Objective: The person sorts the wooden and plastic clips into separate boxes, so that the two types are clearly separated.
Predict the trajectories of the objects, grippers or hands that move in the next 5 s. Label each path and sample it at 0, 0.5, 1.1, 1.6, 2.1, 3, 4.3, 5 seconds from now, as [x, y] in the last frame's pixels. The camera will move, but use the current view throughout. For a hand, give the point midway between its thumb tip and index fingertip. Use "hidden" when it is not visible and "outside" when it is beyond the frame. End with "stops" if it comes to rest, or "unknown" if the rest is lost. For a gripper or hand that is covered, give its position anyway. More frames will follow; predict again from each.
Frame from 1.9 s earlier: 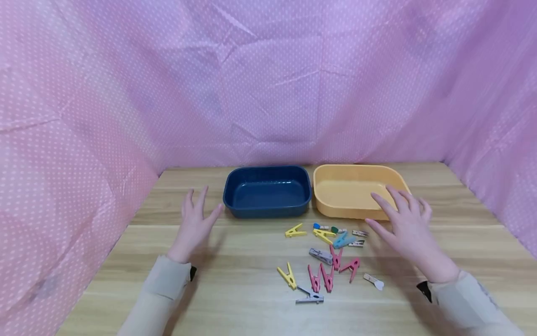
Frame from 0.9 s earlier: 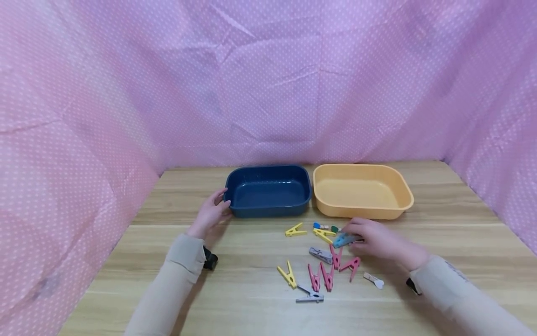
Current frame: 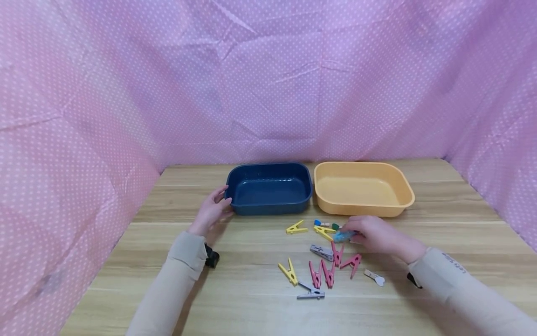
light blue plastic clothespin: [343, 236] [336, 222] [308, 192] [293, 180] [283, 192] [289, 194] stops
right hand: [346, 239] [339, 226] [311, 196] [294, 183] [284, 185] [296, 183] [336, 224] [349, 261]

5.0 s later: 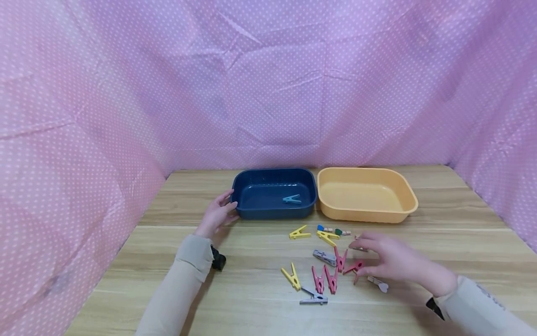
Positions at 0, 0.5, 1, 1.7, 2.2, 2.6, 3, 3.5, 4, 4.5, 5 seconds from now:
pink plastic clothespin: [356, 269] [356, 269] [356, 269] [355, 270] [358, 269] [357, 266] [358, 259] [345, 252] [329, 229] [314, 199] [303, 184]
right hand: [352, 265] [350, 274] [351, 281] [352, 279] [355, 278] [355, 275] [356, 268] [343, 259] [326, 237] [311, 206] [302, 189]

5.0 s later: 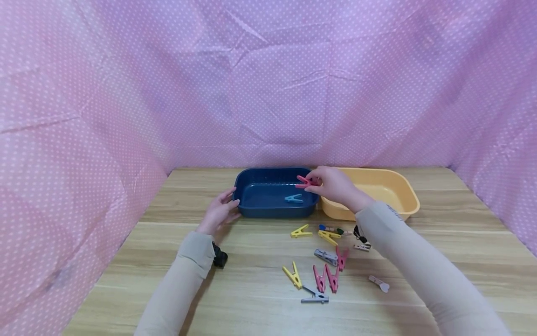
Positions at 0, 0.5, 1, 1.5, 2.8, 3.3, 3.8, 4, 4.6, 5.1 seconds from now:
pink plastic clothespin: [306, 183] [298, 186] [295, 191] [291, 205] stops
right hand: [305, 188] [298, 192] [294, 196] [298, 191] [316, 195] [323, 211] [323, 233] [322, 241] [319, 257] [318, 264]

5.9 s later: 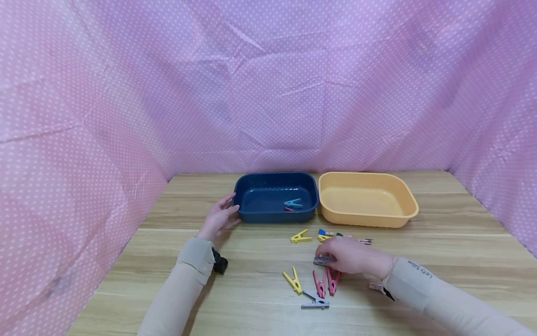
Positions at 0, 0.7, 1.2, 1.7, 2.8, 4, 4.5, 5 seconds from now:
gray plastic clothespin: [324, 260] [326, 239] [324, 236] [320, 230] [303, 196] [298, 207] stops
right hand: [319, 265] [324, 243] [322, 242] [317, 236] [299, 197] [295, 196] [301, 192] [306, 195]

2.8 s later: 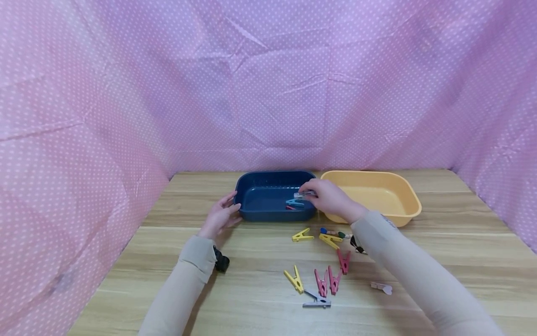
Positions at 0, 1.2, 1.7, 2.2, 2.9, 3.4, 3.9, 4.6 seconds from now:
gray plastic clothespin: [305, 195] [300, 206] stops
right hand: [301, 196] [297, 195] [302, 191] [308, 194] [318, 213] [327, 225] [333, 240] [335, 267]

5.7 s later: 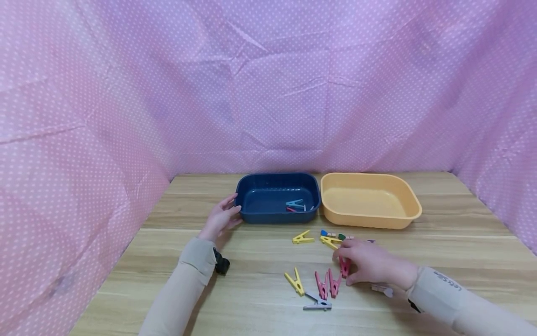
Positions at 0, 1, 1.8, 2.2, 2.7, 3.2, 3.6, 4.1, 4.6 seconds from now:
pink plastic clothespin: [345, 266] [345, 267] [338, 249] [330, 240] [317, 227] [308, 210] [302, 199] [290, 188] [281, 186]
right hand: [339, 275] [338, 275] [333, 254] [324, 244] [312, 232] [302, 213] [296, 202] [284, 191] [275, 188]

